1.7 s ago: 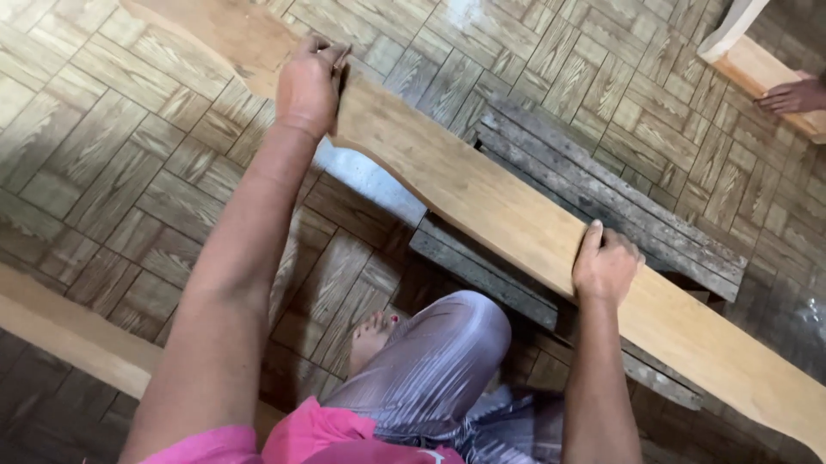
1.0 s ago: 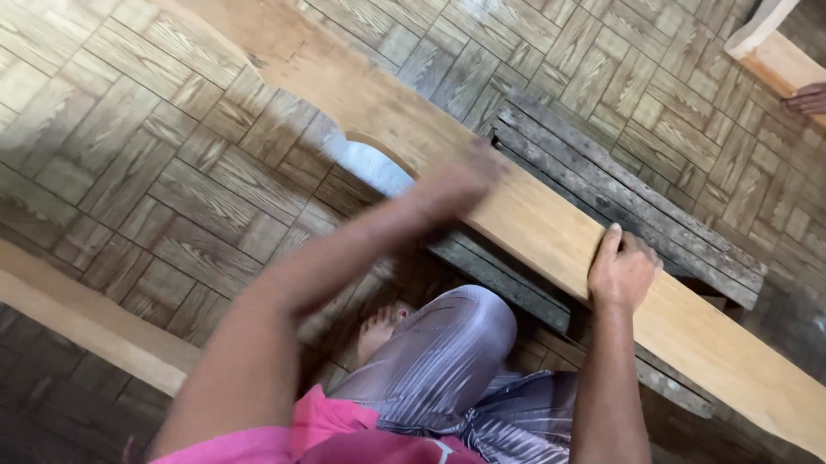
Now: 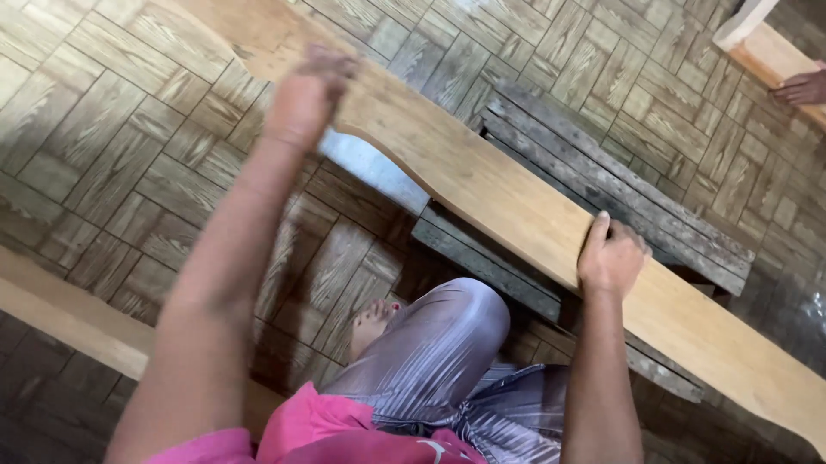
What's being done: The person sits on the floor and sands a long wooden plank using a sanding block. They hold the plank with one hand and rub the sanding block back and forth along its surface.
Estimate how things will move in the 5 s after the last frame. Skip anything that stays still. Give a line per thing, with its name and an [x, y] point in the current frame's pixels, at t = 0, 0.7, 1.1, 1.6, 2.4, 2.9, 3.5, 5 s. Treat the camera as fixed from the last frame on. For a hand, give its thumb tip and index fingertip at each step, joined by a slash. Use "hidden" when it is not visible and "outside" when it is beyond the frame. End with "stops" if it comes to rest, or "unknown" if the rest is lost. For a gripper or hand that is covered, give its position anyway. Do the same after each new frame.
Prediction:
reddish-brown sanding block: [330, 64] [328, 66] [496, 188] [335, 46] [329, 55] [482, 167] [494, 195] [373, 87]
left hand: [337, 86]/[362, 67] [338, 70]/[362, 69] [514, 209]/[525, 200] [364, 61]/[361, 65] [359, 74]/[359, 62] [480, 184]/[497, 174] [504, 218]/[520, 212] [386, 110]/[379, 90]

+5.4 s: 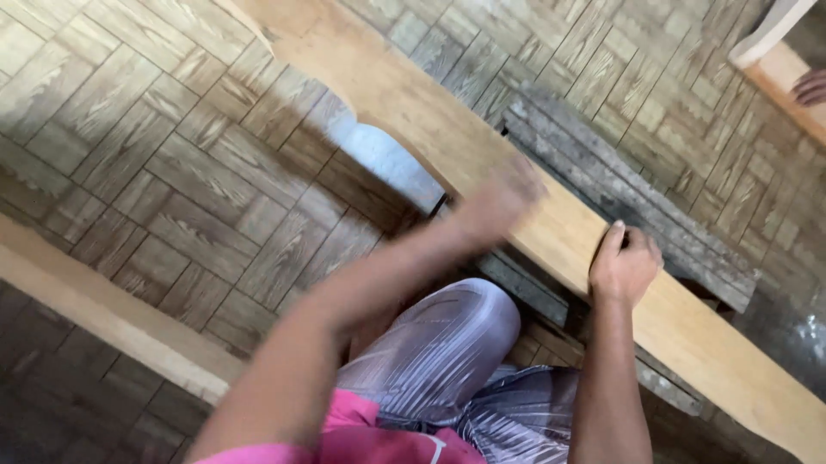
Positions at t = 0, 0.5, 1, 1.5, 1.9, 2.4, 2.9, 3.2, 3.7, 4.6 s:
reddish-brown sanding block: [521, 182] [532, 149] [542, 181] [510, 194] [455, 123] [499, 161] [480, 153] [448, 114] [484, 163] [445, 101]
left hand: [540, 208]/[549, 187] [530, 119]/[533, 112] [415, 41]/[398, 3] [375, 33]/[364, 7] [389, 38]/[371, 16] [396, 44]/[372, 21] [395, 45]/[371, 23] [393, 41]/[371, 22] [384, 31]/[370, 9] [393, 33]/[375, 2]
right hand: [620, 221]/[619, 233] [555, 174]/[540, 176] [528, 188]/[532, 182] [499, 205]/[497, 182] [441, 124]/[440, 103] [484, 167]/[483, 150] [467, 166]/[459, 146] [430, 130]/[423, 110] [485, 173]/[465, 154] [427, 111]/[421, 104]

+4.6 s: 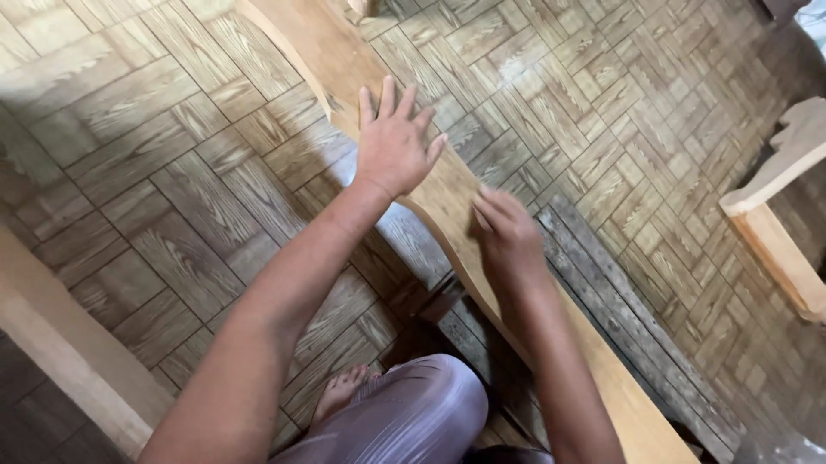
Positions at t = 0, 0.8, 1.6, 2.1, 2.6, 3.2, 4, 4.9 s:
reddish-brown sanding block: [492, 210] [468, 196] [456, 187] [514, 299] [473, 204] [470, 185] [474, 191] [469, 195]
left hand: [456, 135]/[443, 100] [454, 136]/[436, 109] [446, 130]/[437, 106] [444, 130]/[433, 110] [443, 130]/[436, 110] [438, 130]/[436, 110] [437, 129]/[437, 109] [438, 131]/[440, 117]
right hand: [472, 215]/[467, 206] [451, 203]/[450, 177] [438, 195]/[438, 173] [501, 316]/[496, 287] [460, 211]/[460, 184] [455, 191]/[457, 166] [457, 198]/[458, 174] [452, 203]/[456, 176]

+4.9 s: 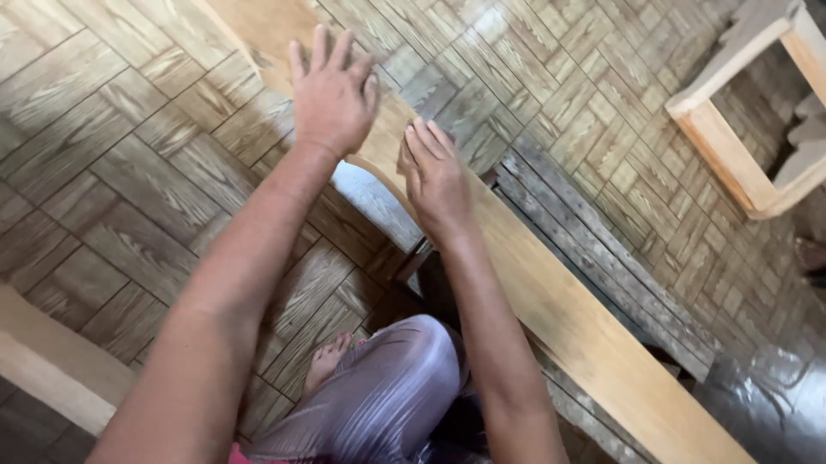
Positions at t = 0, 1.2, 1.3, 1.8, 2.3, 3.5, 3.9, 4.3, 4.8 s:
reddish-brown sanding block: [422, 144] [570, 272] [604, 304] [516, 219] [488, 216] [400, 154] [407, 153] [404, 152] [412, 159]
left hand: [380, 77]/[382, 63] [382, 77]/[377, 64] [380, 77]/[377, 60] [407, 93]/[387, 60] [512, 200]/[514, 201] [428, 186]/[432, 150] [429, 185]/[435, 152] [422, 183]/[433, 151] [429, 187]/[437, 153]
right hand: [405, 155]/[406, 126] [566, 264]/[555, 253] [592, 302]/[588, 288] [509, 223]/[503, 200] [501, 221]/[514, 207] [443, 254]/[480, 213] [683, 439]/[716, 446] [586, 357]/[625, 329] [707, 414]/[763, 442]

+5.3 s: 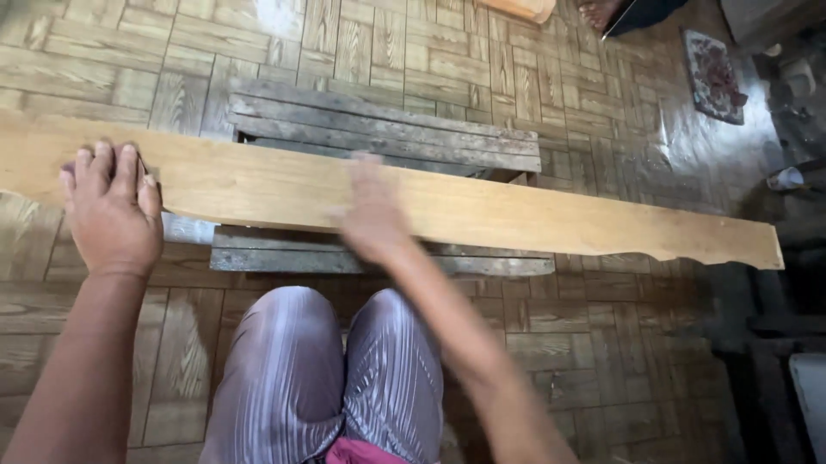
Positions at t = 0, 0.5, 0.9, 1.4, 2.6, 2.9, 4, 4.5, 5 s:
reddish-brown sanding block: [102, 168] [103, 172] [108, 170] [102, 172] [125, 156] [72, 149] [103, 152] [203, 184] [61, 139]
left hand: [146, 181]/[132, 149] [152, 187]/[134, 151] [161, 180]/[131, 147] [132, 170]/[137, 152] [156, 165]/[143, 154] [117, 166]/[103, 158] [83, 114]/[100, 119] [191, 165]/[205, 159] [56, 146]/[72, 128]
right hand: [329, 212]/[352, 161] [420, 203]/[422, 164] [497, 187]/[521, 171] [215, 215]/[213, 172] [336, 168]/[348, 159] [336, 165]/[341, 164] [287, 167]/[291, 140] [212, 180]/[224, 175] [301, 173]/[317, 157]

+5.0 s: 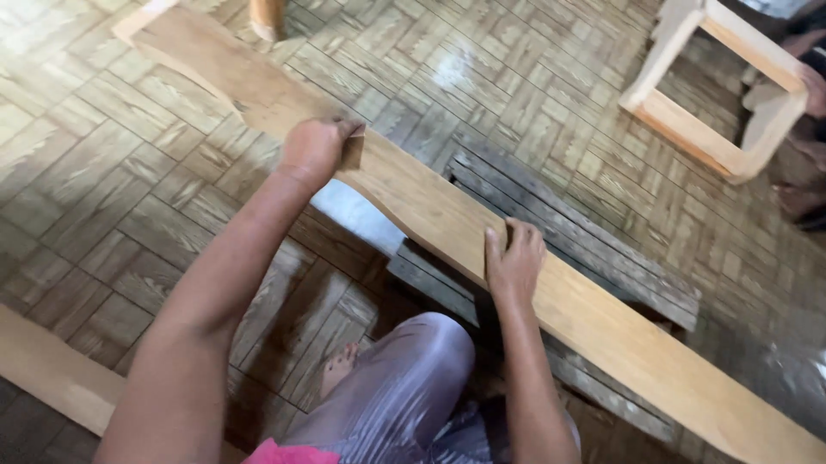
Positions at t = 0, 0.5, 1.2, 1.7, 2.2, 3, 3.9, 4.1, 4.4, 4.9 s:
reddish-brown sanding block: [348, 133] [427, 188] [437, 189] [336, 123] [443, 209] [352, 138] [330, 122] [462, 225] [372, 162] [463, 232]
left hand: [344, 136]/[358, 128] [443, 201]/[442, 194] [453, 218]/[451, 209] [357, 144]/[348, 146] [457, 212]/[459, 209] [375, 166]/[361, 154] [338, 139]/[339, 144] [471, 242]/[471, 239] [392, 177]/[386, 161] [472, 246]/[470, 247]
right hand: [489, 230]/[504, 222] [490, 227]/[505, 219] [488, 231]/[506, 225] [490, 232]/[507, 225] [489, 231]/[507, 225] [491, 232]/[507, 224] [491, 232]/[506, 224] [499, 237]/[512, 225] [502, 247]/[506, 229] [487, 266]/[494, 236]

